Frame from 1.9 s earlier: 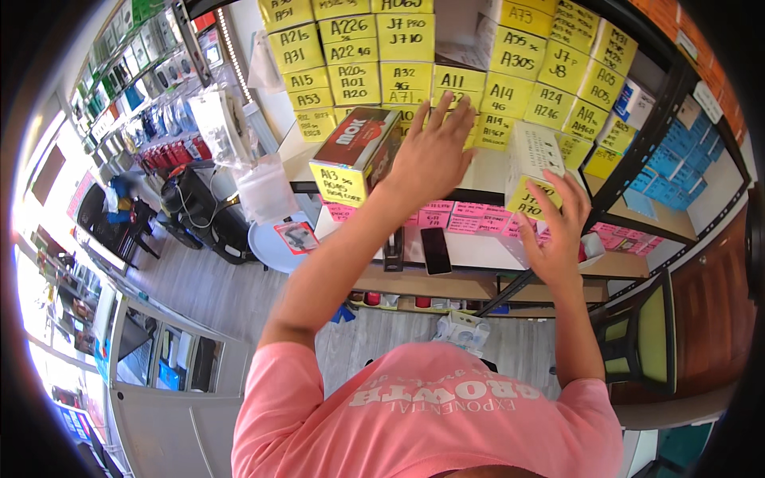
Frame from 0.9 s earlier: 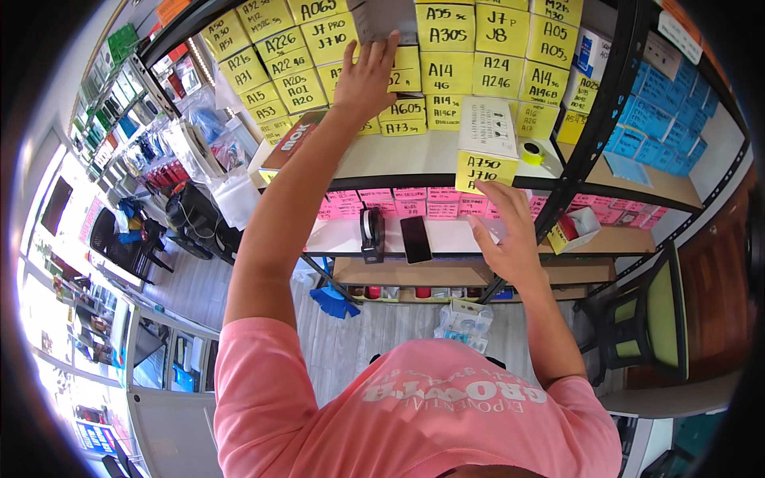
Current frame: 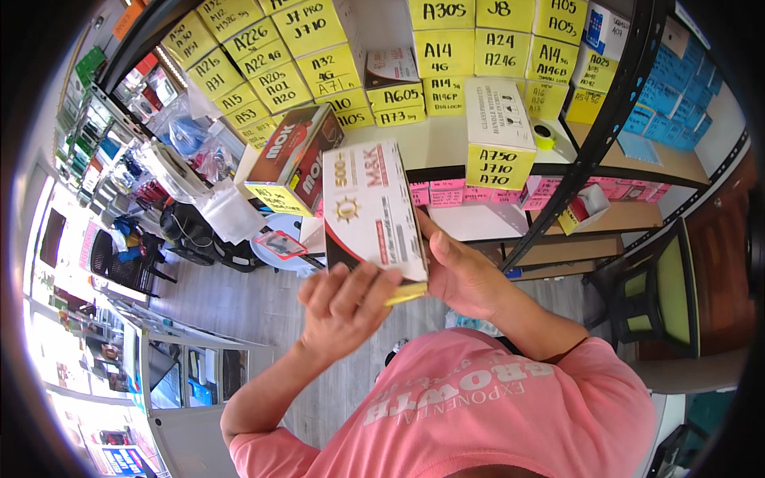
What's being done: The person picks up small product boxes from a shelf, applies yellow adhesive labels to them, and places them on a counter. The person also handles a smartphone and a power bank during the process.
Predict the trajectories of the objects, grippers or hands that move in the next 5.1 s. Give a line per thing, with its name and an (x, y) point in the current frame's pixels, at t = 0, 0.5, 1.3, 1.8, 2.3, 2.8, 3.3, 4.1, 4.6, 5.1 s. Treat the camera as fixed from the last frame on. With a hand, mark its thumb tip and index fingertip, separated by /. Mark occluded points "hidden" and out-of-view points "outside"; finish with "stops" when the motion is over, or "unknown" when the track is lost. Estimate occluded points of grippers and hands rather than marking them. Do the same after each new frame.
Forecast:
white MAK box with yellow A11 label: (373, 217) (439, 278) (485, 221) stops
white MAK box with yellow A605 / A73 label: (393, 90) (393, 90) (393, 90) (399, 80) (406, 109) (338, 257) (309, 257) (318, 240) (319, 262) (329, 295)
left hand: (384, 288)/(393, 268) (407, 309)/(392, 265) (410, 149)/(392, 120) (422, 100)/(368, 73) (426, 137)/(361, 107) (364, 303)/(267, 273) (341, 278)/(306, 273) (342, 270)/(322, 252) (320, 271)/(322, 261) (316, 298)/(320, 290)
right hand: (430, 234)/(393, 207) (478, 292)/(452, 262) (507, 227)/(509, 229) (509, 267)/(506, 260) (497, 245)/(492, 237) (486, 245)/(477, 240) (467, 254)/(461, 249) (369, 249)/(377, 259) (359, 264)/(356, 269) (368, 297)/(369, 304)

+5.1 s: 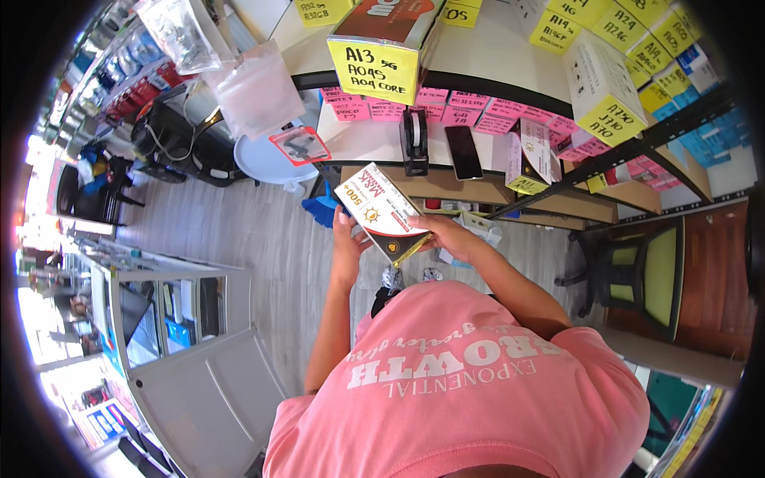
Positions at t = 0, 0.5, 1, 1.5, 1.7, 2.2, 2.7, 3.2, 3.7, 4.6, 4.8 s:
white MAK box with yellow A605 / A73 label: (382, 214) (390, 243) (334, 257) (178, 312) (143, 325) (133, 361) (123, 366) (123, 364) (113, 365) (102, 344) (102, 344)
open white logbook: hidden hidden hidden (99, 305) (99, 305) (99, 305) (99, 305) (99, 305) (86, 302) (90, 282) (88, 282)
pen: hidden hidden hidden hidden hidden hidden (99, 314) (98, 312) (95, 304) (88, 291) (93, 296)
left hand: (345, 217)/(339, 207) (369, 274)/(352, 235) (329, 276)/(286, 254) (211, 314)/(151, 319) (178, 329)/(137, 341) (158, 347)/(145, 364) (139, 347)/(133, 354) (138, 346)/(130, 352) (128, 344)/(124, 352) (118, 333)/(118, 363) (117, 332)/(117, 363)
right hand: (412, 220)/(402, 227) (419, 215)/(403, 237) (364, 190)/(338, 243) (207, 256)/(202, 280) (173, 301)/(176, 300) (111, 282)/(110, 281) (98, 303)/(99, 301) (99, 302)/(97, 301) (95, 288)/(91, 290) (90, 293)/(92, 286) (97, 296)/(95, 291)

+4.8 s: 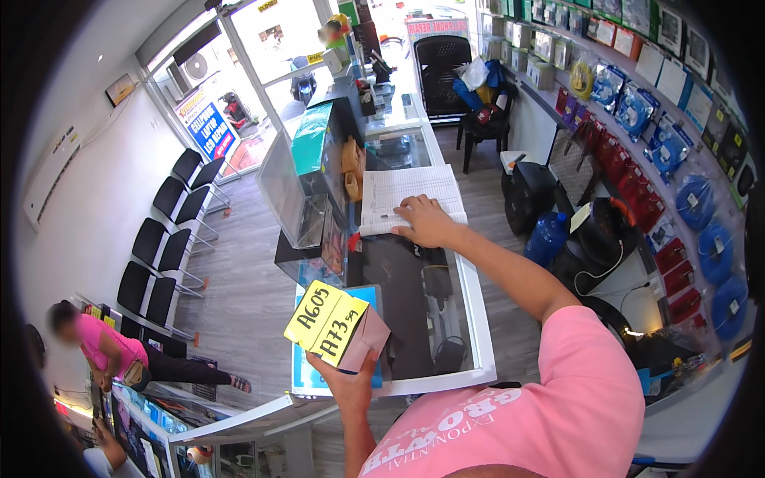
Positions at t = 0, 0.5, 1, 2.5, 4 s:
white MAK box with yellow A605 / A73 label: (336, 327) (387, 315) (401, 331) stops
left hand: (374, 354)/(310, 338) (412, 355)/(353, 315) (384, 406)/(326, 326) unknown
right hand: (396, 228)/(398, 212) (404, 233)/(403, 216) (528, 345)/(521, 334) unknown

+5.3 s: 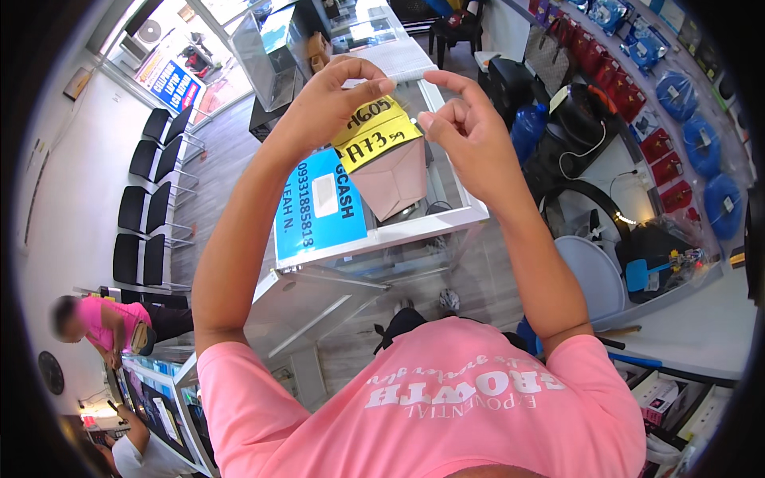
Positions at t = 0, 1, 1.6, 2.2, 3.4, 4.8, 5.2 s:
strip of clear tape: (409, 75) (418, 82) (412, 87) (419, 86) (413, 71) (405, 105) (402, 105)
left hand: (392, 85)/(381, 90) (406, 53)/(405, 53) (399, 59)/(391, 55) (399, 58)/(391, 53) (389, 47)/(380, 42) (380, 96)/(371, 101) (381, 96)/(370, 100)
right hand: (423, 120)/(427, 83) (420, 120)/(426, 134) (421, 123)/(428, 129) (428, 111)/(423, 109) (431, 102)/(433, 113) (423, 119)/(437, 133) (420, 119)/(441, 128)

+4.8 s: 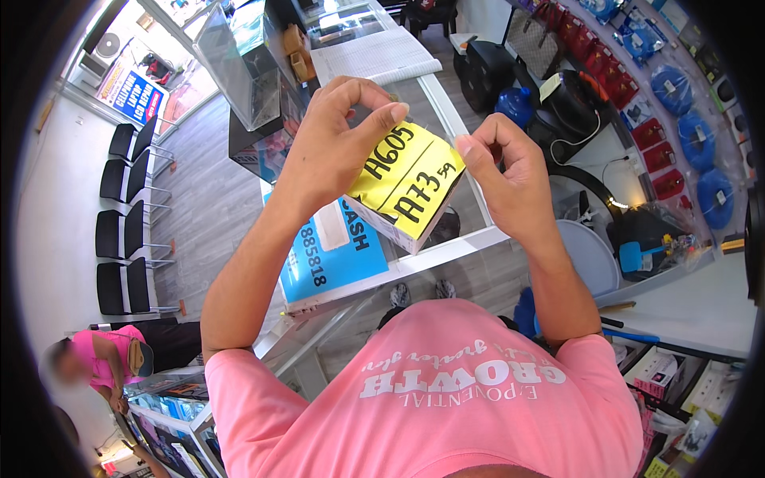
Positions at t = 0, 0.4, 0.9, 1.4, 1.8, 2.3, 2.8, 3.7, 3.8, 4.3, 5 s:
left hand: (401, 113)/(385, 117) (401, 112)/(383, 114) (402, 111)/(383, 114) (408, 110)/(385, 118) (407, 110)/(388, 116) (403, 114)/(387, 117) (400, 114)/(387, 107) (384, 167)/(413, 122) (385, 167)/(413, 121) (390, 172)/(414, 108) (393, 176)/(375, 89)
right hand: (459, 145)/(473, 161) (454, 145)/(478, 155) (455, 147)/(480, 154) (459, 146)/(483, 153) (460, 143)/(483, 152) (460, 152)/(485, 154) (477, 156)/(498, 163) (462, 174)/(440, 148) (464, 168)/(441, 145) (492, 145)/(442, 141) (452, 126)/(408, 123)

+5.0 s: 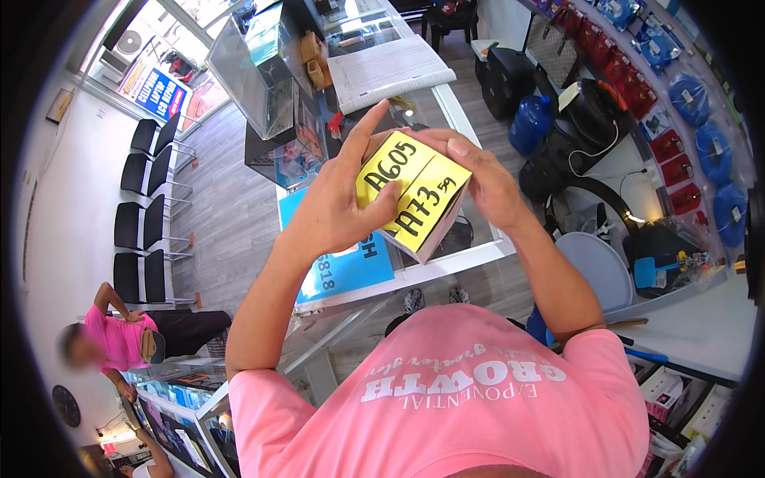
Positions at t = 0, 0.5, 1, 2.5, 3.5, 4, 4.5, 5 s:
white MAK box with yellow A605 / A73 label: (415, 194) (409, 195) (402, 181) (422, 179) (415, 177) stops
left hand: (397, 190)/(381, 103) (405, 182)/(364, 106) (398, 221)/(386, 184) (425, 193)/(449, 168) (454, 307)/(468, 290) (469, 358)/(469, 350) (573, 435)/(577, 426) (607, 455)/(601, 448)
right hand: (456, 141)/(415, 136) (473, 144)/(426, 124) (449, 158)/(439, 136) (497, 166)/(487, 130) (546, 265)/(542, 269) (558, 391)/(560, 388) (612, 455)/(612, 447) (613, 452)/(610, 451)

